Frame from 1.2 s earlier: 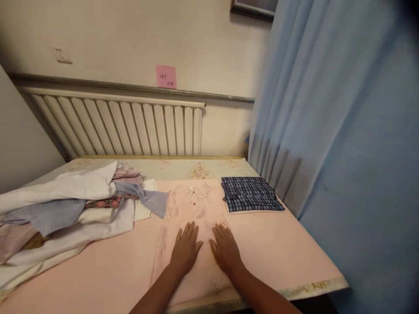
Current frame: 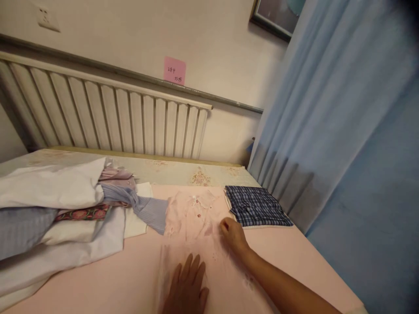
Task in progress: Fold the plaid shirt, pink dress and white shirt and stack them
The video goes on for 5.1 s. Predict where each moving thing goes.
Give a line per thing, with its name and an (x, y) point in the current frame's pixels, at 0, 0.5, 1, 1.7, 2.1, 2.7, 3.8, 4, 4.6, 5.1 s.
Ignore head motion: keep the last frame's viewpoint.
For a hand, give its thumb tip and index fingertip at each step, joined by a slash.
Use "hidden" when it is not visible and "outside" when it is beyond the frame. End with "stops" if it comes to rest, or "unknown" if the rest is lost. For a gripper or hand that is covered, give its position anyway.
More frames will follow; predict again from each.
right hand: (225, 227)/(221, 231) (199, 207)/(201, 209) (198, 208)/(201, 207) (198, 204)/(201, 203) unknown

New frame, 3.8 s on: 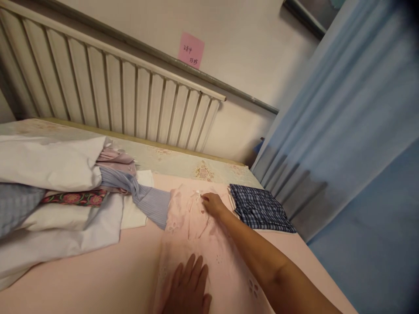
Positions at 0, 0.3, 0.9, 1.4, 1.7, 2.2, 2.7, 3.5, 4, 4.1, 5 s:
right hand: (205, 200)/(202, 202) (212, 220)/(206, 213) (199, 248)/(198, 228) (200, 244)/(198, 228) stops

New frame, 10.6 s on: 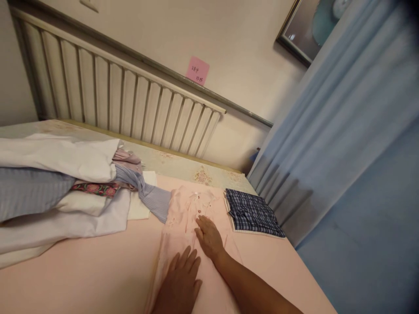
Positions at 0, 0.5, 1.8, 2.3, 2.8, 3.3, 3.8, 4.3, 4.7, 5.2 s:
pink dress: (195, 244) (195, 244) (195, 244) (194, 241) (192, 242) (199, 247) (201, 250) (202, 253) stops
left hand: (196, 279)/(202, 259) (195, 282)/(202, 258) (197, 275)/(202, 265) (200, 289)/(203, 262) (196, 285)/(202, 260) (195, 280)/(202, 260) (191, 286)/(197, 263) (173, 306)/(175, 279) (217, 297)/(218, 273) (218, 297)/(219, 273)
right hand: (198, 229)/(195, 219) (183, 231)/(183, 217) (170, 189)/(171, 192) (171, 193)/(171, 188) (165, 209)/(168, 198) (219, 287)/(215, 260) (229, 286)/(225, 263) (238, 304)/(234, 278) (239, 304)/(234, 279) (236, 291)/(230, 270)

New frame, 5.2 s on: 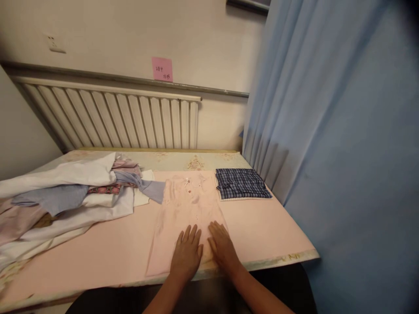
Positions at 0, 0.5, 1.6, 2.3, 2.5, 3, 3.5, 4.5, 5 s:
pink dress: (189, 220) (189, 220) (188, 220) (190, 220) (189, 220) (187, 236) (187, 245) (191, 221) (189, 222)
left hand: (199, 244)/(201, 230) (199, 244)/(201, 230) (199, 246)/(201, 232) (165, 266)/(171, 248) (150, 267)/(163, 249) (136, 287)/(149, 269) (129, 278)/(137, 268) (158, 219)/(159, 220) (153, 236)/(154, 228)
right hand: (211, 238)/(207, 226) (203, 228)/(204, 216) (213, 256)/(208, 238) (229, 252)/(216, 241) (230, 250)/(218, 240) (235, 256)/(227, 249) (245, 252)/(239, 250) (221, 210)/(219, 207) (225, 228)/(223, 219)

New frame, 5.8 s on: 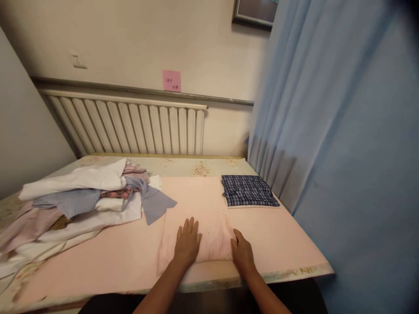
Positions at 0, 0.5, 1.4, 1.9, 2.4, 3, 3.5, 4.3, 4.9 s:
pink dress: (197, 234) (198, 235) (198, 235) (197, 237) (196, 238) (197, 239) (197, 240) (197, 237) (199, 250)
left hand: (197, 234)/(197, 223) (196, 236)/(198, 223) (186, 236)/(182, 223) (180, 239)/(176, 226) (180, 239)/(177, 226) (177, 246)/(175, 232) (179, 268)/(179, 244) (160, 261)/(172, 247) (155, 266)/(165, 257)
right hand: (236, 239)/(234, 229) (203, 234)/(198, 224) (214, 234)/(214, 223) (212, 235)/(212, 223) (190, 253)/(189, 236) (199, 260)/(197, 238) (209, 261)/(204, 241) (235, 253)/(223, 244) (238, 257)/(231, 255)

